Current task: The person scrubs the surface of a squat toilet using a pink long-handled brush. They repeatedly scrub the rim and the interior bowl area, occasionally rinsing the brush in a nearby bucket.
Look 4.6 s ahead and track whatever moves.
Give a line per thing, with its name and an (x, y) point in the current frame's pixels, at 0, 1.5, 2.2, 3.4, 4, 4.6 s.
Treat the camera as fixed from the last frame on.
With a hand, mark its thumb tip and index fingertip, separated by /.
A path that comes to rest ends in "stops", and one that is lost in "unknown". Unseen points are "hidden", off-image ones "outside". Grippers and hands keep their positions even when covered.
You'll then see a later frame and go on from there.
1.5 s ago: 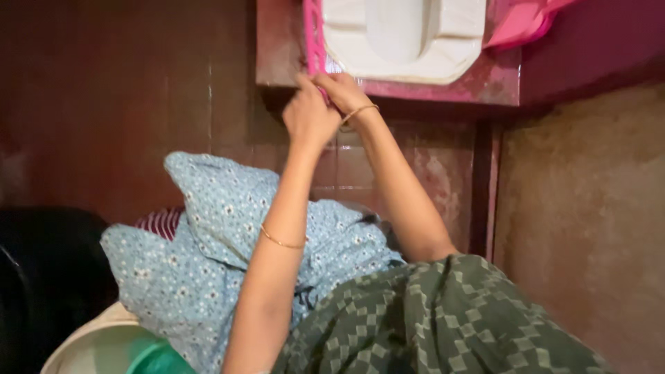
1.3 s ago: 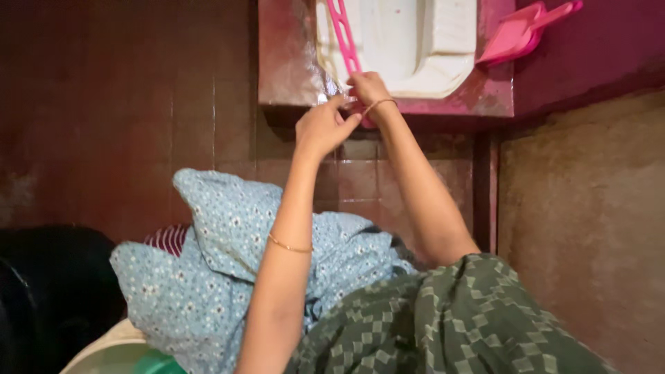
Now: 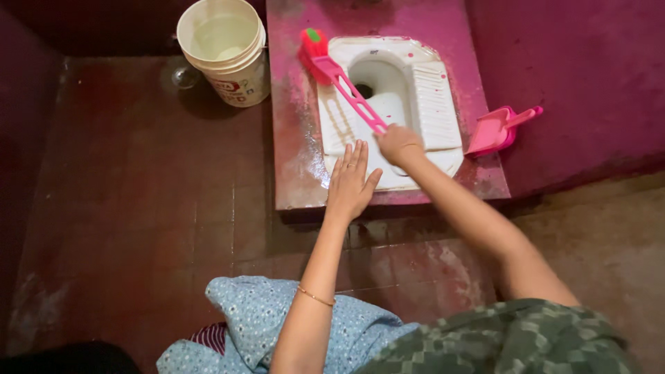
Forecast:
pink long-handled toilet brush: (345, 85) (381, 73) (322, 47) (420, 85) (353, 84) (363, 94)
left hand: (380, 171)/(364, 142) (382, 174)/(369, 142) (372, 161)/(354, 132) (410, 223)/(411, 188) (380, 195)/(373, 163) (388, 194)/(380, 167)
right hand: (376, 131)/(391, 136) (390, 98)/(400, 111) (337, 72)/(348, 80) (434, 126)/(444, 134) (365, 144)/(378, 151) (359, 166)/(375, 169)

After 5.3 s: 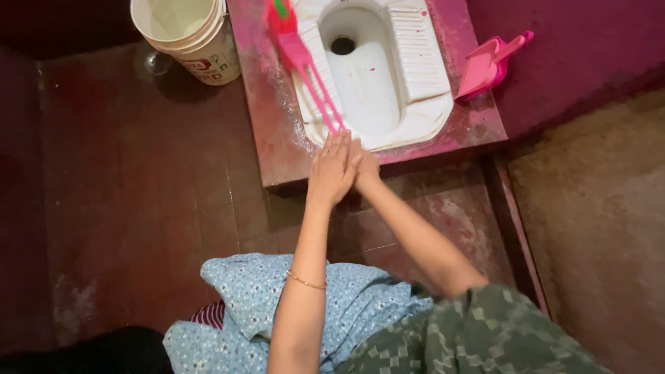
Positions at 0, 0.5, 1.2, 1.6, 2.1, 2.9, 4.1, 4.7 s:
pink long-handled toilet brush: (308, 75) (326, 105) (323, 119) (323, 64) (317, 115) (312, 116) (326, 49) (347, 35)
left hand: (360, 157)/(347, 132) (361, 163)/(351, 169) (382, 204)/(364, 205) (349, 151)/(340, 128) (391, 215)/(368, 208) (391, 209)/(363, 199) (351, 159)/(335, 129) (344, 158)/(327, 134)
right hand: (343, 150)/(353, 147) (359, 189)/(375, 186) (362, 212)/(369, 197) (341, 134)/(349, 134) (356, 215)/(356, 198) (352, 209)/(352, 189) (343, 107)/(353, 111) (377, 71)/(404, 79)

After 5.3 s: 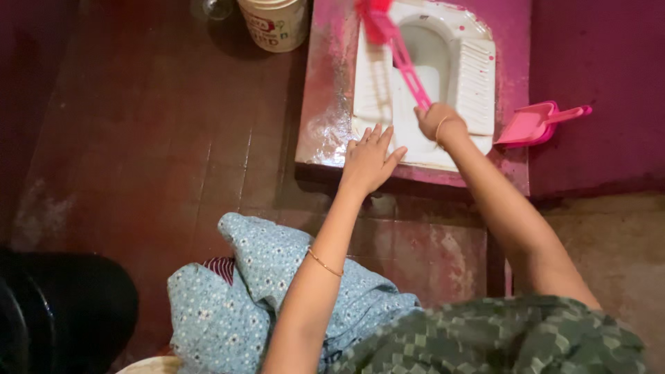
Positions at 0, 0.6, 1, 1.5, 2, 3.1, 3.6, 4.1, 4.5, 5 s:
pink long-handled toilet brush: (398, 50) (366, 145) (371, 67) (373, 152) (382, 132) (393, 83) (393, 128) (382, 122) (379, 89) (383, 148)
left hand: (403, 150)/(388, 127) (386, 176)/(379, 178) (375, 178)/(362, 184) (390, 193)/(383, 205) (389, 181)/(390, 198) (391, 171)/(386, 171) (404, 226)/(394, 222) (409, 207)/(390, 202) (402, 175)/(393, 156) (430, 244)/(398, 231)
right hand: (418, 109)/(431, 119) (379, 229)/(397, 229) (375, 129)/(392, 135) (388, 230)/(401, 234) (386, 209)/(392, 219) (387, 149)/(401, 156) (397, 216)/(412, 211) (390, 206)/(405, 206) (380, 166)/(381, 157) (399, 240)/(405, 238)

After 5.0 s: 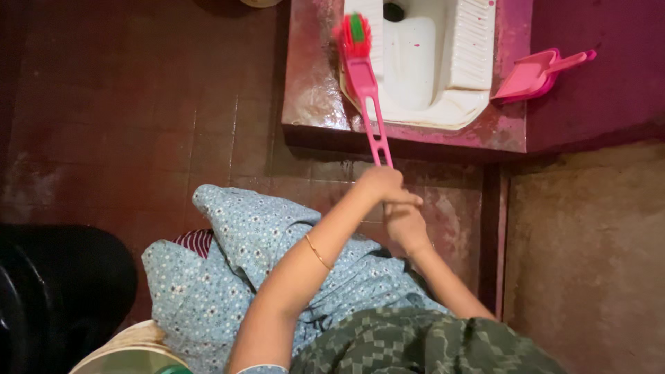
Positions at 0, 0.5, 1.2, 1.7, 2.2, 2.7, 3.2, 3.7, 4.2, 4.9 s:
pink long-handled toilet brush: (370, 104) (372, 28) (373, 25) (373, 80) (370, 41) (373, 70) (379, 96) (368, 91) (374, 72) (381, 32)
left hand: (418, 202)/(386, 192) (398, 127)/(384, 101) (398, 128)/(380, 102) (411, 180)/(386, 170) (393, 143)/(383, 127) (412, 177)/(398, 146) (414, 201)/(401, 196) (421, 190)/(399, 176) (403, 178)/(397, 168) (394, 132)/(380, 113)
right hand: (388, 200)/(395, 199) (370, 113)/(375, 109) (371, 113)/(378, 115) (373, 184)/(377, 177) (367, 133)/(375, 127) (384, 168)/(401, 145) (396, 199)/(402, 193) (388, 195)/(393, 190) (380, 176)/(388, 166) (375, 113)/(390, 118)

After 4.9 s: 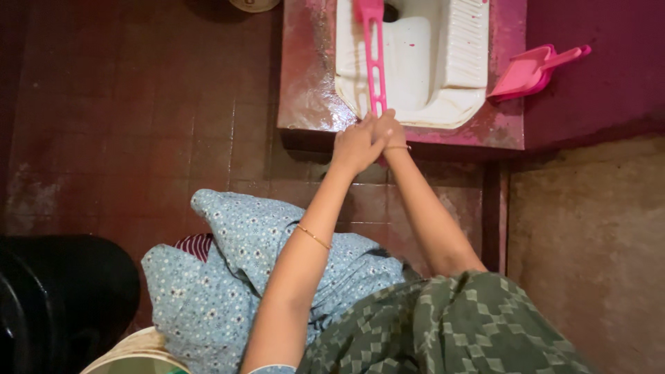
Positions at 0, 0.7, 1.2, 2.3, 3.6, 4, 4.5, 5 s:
pink long-handled toilet brush: (374, 35) (375, 37) (371, 112) (363, 78) (363, 38) (362, 88) (366, 54) (369, 59)
left hand: (390, 133)/(375, 115) (403, 147)/(385, 115) (399, 220)/(388, 219) (406, 178)/(390, 172) (380, 137)/(371, 127) (394, 186)/(387, 181) (395, 150)/(376, 141) (398, 161)/(388, 148)
right hand: (371, 115)/(387, 120) (373, 123)/(387, 125) (388, 215)/(400, 210) (377, 179)/(385, 166) (364, 117)/(385, 120) (377, 193)/(384, 185) (372, 137)/(382, 135) (375, 159)/(380, 149)

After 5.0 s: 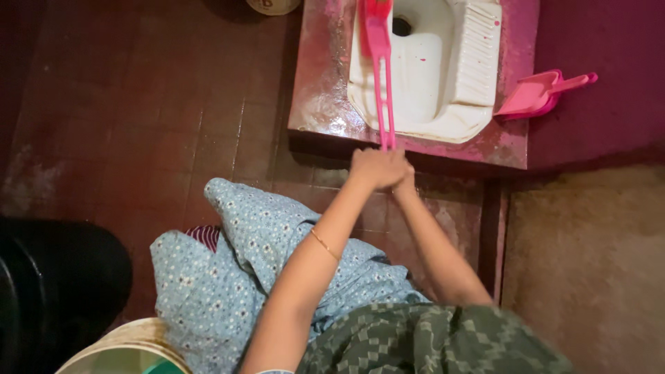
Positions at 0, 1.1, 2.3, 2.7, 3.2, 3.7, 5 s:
pink long-handled toilet brush: (382, 69) (386, 37) (368, 76) (390, 28) (379, 46) (379, 85) (386, 37)
left hand: (404, 169)/(394, 156) (400, 143)/(386, 115) (405, 142)/(380, 108) (392, 127)/(379, 102) (399, 152)/(389, 120) (389, 184)/(378, 174) (396, 136)/(377, 112)
right hand: (380, 166)/(385, 157) (372, 118)/(385, 117) (376, 166)/(392, 163) (371, 105)/(387, 112) (372, 132)/(384, 134) (377, 183)/(388, 178) (373, 112)/(390, 119)

